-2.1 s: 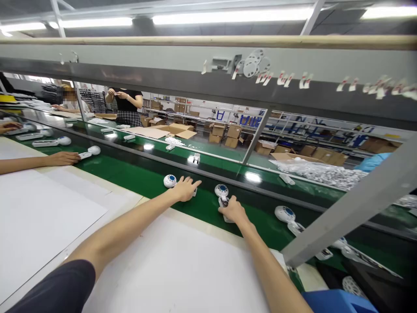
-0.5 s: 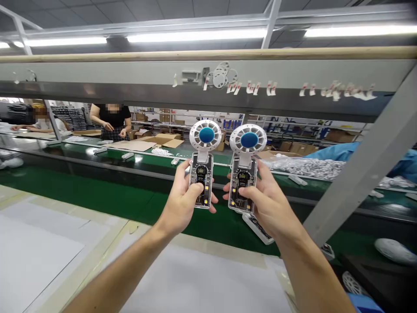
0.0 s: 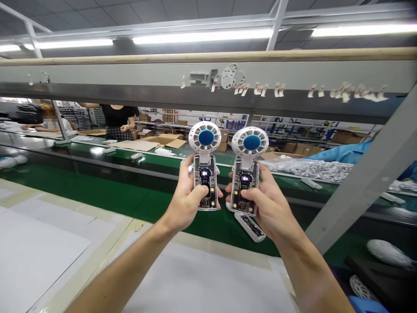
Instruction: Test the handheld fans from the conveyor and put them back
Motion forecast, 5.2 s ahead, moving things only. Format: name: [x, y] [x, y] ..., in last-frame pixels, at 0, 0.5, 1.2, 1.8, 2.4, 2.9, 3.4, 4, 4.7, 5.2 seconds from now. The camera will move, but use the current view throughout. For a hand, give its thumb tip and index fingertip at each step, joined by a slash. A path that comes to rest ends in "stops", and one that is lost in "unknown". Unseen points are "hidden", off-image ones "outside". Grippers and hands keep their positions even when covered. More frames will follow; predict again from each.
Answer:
white handheld fan with blue hub: [205, 165] [205, 164] [206, 165] [120, 168] [175, 201] [161, 196] [93, 186] stops
white handheld fan with blue hub: [247, 170] [249, 170] [243, 174] [247, 197] [250, 211] [232, 207] [140, 196] stops
white handheld fan with blue hub: [248, 224] [248, 224] [248, 224] [248, 224] [248, 224] [248, 224] [182, 190] [195, 164] [200, 163] [201, 165]
white handheld fan with blue hub: [357, 260] [357, 260] [357, 260] [357, 260] [357, 260] [357, 260] [215, 188] [241, 172] [240, 175] [244, 175]
left hand: [212, 185]/[199, 156] [213, 183]/[196, 152] [213, 182]/[197, 153] [164, 162]/[157, 166] [186, 189]/[182, 188] [177, 193]/[171, 191] [189, 189]/[188, 190] [204, 177]/[190, 149] [208, 179]/[194, 149] [208, 187]/[196, 150]

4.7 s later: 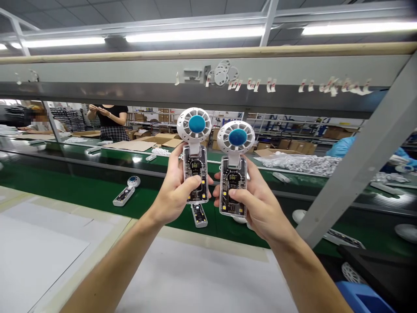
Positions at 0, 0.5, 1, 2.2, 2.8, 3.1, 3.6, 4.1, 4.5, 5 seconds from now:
white handheld fan with blue hub: [195, 156] [195, 156] [194, 158] [174, 185] [190, 204] [195, 208] [174, 217] stops
white handheld fan with blue hub: [235, 169] [239, 168] [238, 168] hidden [218, 210] stops
white handheld fan with blue hub: [242, 219] [242, 219] [242, 219] [242, 219] [242, 219] [242, 219] [170, 206] [153, 171] [200, 217] [198, 226]
white handheld fan with blue hub: [329, 233] [329, 233] [329, 233] [329, 233] [245, 216] [243, 218] [247, 194] [247, 185] [240, 183] [250, 182]
left hand: [205, 175]/[190, 146] [205, 182]/[192, 147] [206, 177]/[193, 150] [190, 172]/[180, 168] [199, 195]/[189, 186] [199, 197]/[190, 190] [174, 202]/[171, 200] [162, 168]/[151, 162] [210, 191]/[205, 186] [183, 224]/[186, 208]
right hand: [227, 186]/[233, 152] [231, 194]/[231, 155] [232, 188]/[230, 156] unknown

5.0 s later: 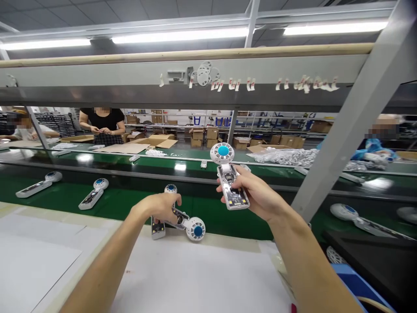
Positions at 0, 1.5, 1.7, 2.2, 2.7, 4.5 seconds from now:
white handheld fan with blue hub: [184, 222] [187, 161] [185, 160] [183, 160] [183, 161] [142, 171]
white handheld fan with blue hub: [229, 177] [235, 161] [235, 162] [235, 164] [233, 165] [220, 204]
left hand: [177, 223]/[180, 208] [201, 180]/[185, 151] [201, 180]/[184, 152] [201, 184]/[185, 152] [198, 179]/[185, 154] [180, 169]/[174, 168]
right hand: [230, 185]/[222, 167] [227, 182]/[237, 144] [227, 182]/[235, 145] [227, 188]/[233, 145] [227, 185]/[230, 149] [212, 198]/[214, 194]

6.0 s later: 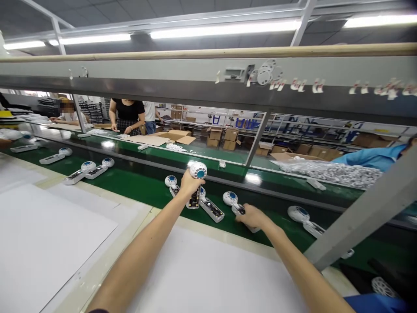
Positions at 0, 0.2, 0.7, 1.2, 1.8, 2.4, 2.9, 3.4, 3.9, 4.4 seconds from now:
white handheld fan with blue hub: [195, 184] [183, 188] [82, 167] stops
white handheld fan with blue hub: [173, 186] [173, 186] [162, 185] [176, 180] hidden hidden hidden hidden hidden hidden
white handheld fan with blue hub: [240, 211] [236, 213] [284, 185] [305, 180] [282, 174] [275, 173] [278, 174] [275, 176] [281, 177] [280, 176]
left hand: [203, 177]/[198, 174] [190, 180]/[185, 179] [169, 184]/[162, 180] unknown
right hand: [238, 216]/[241, 210] [234, 220]/[237, 217] [266, 190]/[271, 186] [286, 177]/[291, 176] [278, 182]/[277, 156] [272, 186]/[272, 154] [275, 191]/[275, 154] [276, 191]/[271, 155] [279, 192]/[278, 156] [275, 192]/[279, 156]

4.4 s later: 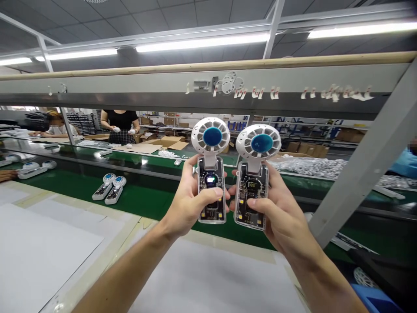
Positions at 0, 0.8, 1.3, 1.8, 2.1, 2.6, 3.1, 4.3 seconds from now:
white handheld fan with blue hub: hidden [208, 192] [222, 213] stops
white handheld fan with blue hub: [254, 177] [275, 171] [341, 168] [395, 171] [376, 172] [215, 210] [165, 253] [166, 278]
white handheld fan with blue hub: [293, 227] [293, 227] [293, 227] [197, 207] hidden [157, 142] [163, 141] [167, 146]
left hand: [225, 186]/[207, 159] [217, 187]/[210, 185] [201, 193]/[195, 189] [181, 184]/[177, 185] [180, 169]/[185, 170] [175, 160]/[166, 138] [160, 157]/[153, 131] [171, 160]/[166, 136]
right hand: [244, 193]/[250, 159] [258, 190]/[265, 154] [293, 183]/[293, 146] [311, 189]/[302, 144] [302, 189]/[295, 146] [216, 224]/[211, 186] [180, 270]/[181, 245] [231, 97]/[233, 104]

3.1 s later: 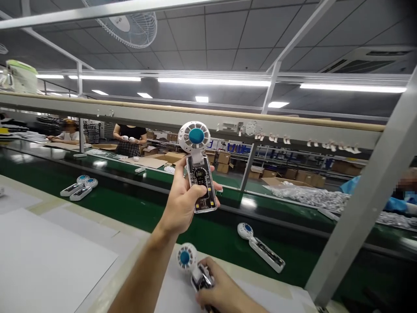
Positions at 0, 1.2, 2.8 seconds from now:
white handheld fan with blue hub: [199, 274] [202, 299] [202, 299]
white handheld fan with blue hub: [199, 167] [216, 167] hidden
right hand: [202, 297]/[198, 269] [253, 137]/[254, 143] [248, 300]/outside

